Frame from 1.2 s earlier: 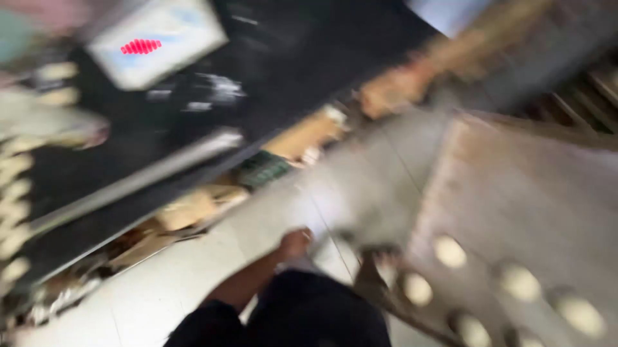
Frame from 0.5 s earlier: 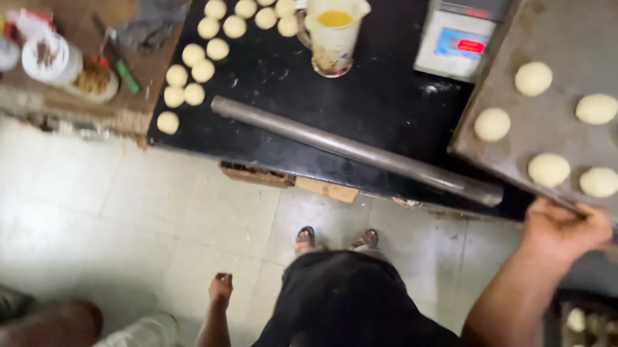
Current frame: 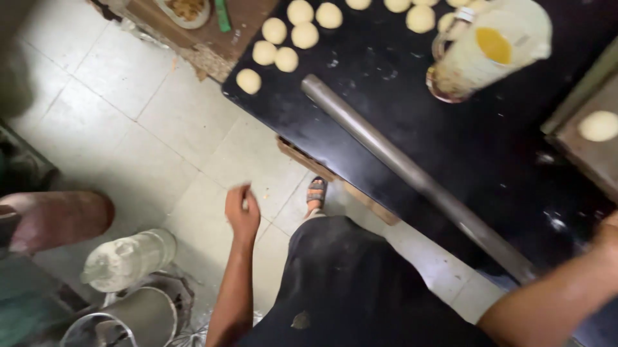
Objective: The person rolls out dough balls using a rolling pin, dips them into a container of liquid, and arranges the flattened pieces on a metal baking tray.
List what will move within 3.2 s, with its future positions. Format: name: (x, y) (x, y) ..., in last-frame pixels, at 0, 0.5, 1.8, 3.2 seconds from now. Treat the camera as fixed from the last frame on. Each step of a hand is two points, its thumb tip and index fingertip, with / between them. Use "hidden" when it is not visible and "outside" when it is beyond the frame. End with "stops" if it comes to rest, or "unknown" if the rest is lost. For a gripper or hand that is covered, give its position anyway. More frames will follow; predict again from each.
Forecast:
metal baking tray with dough balls: (591, 125) outside outside hidden
long metal rolling pin: (417, 179) (417, 179) (411, 197) (417, 169)
pale dough ball: (248, 81) (260, 76) (536, 234) (460, 223)
left hand: (248, 190)/(249, 185) (267, 84)/(265, 71) (386, 192)/(397, 171) (448, 152)/(442, 131)
right hand: outside (593, 272)/(615, 263) (524, 236)/(547, 233) unknown

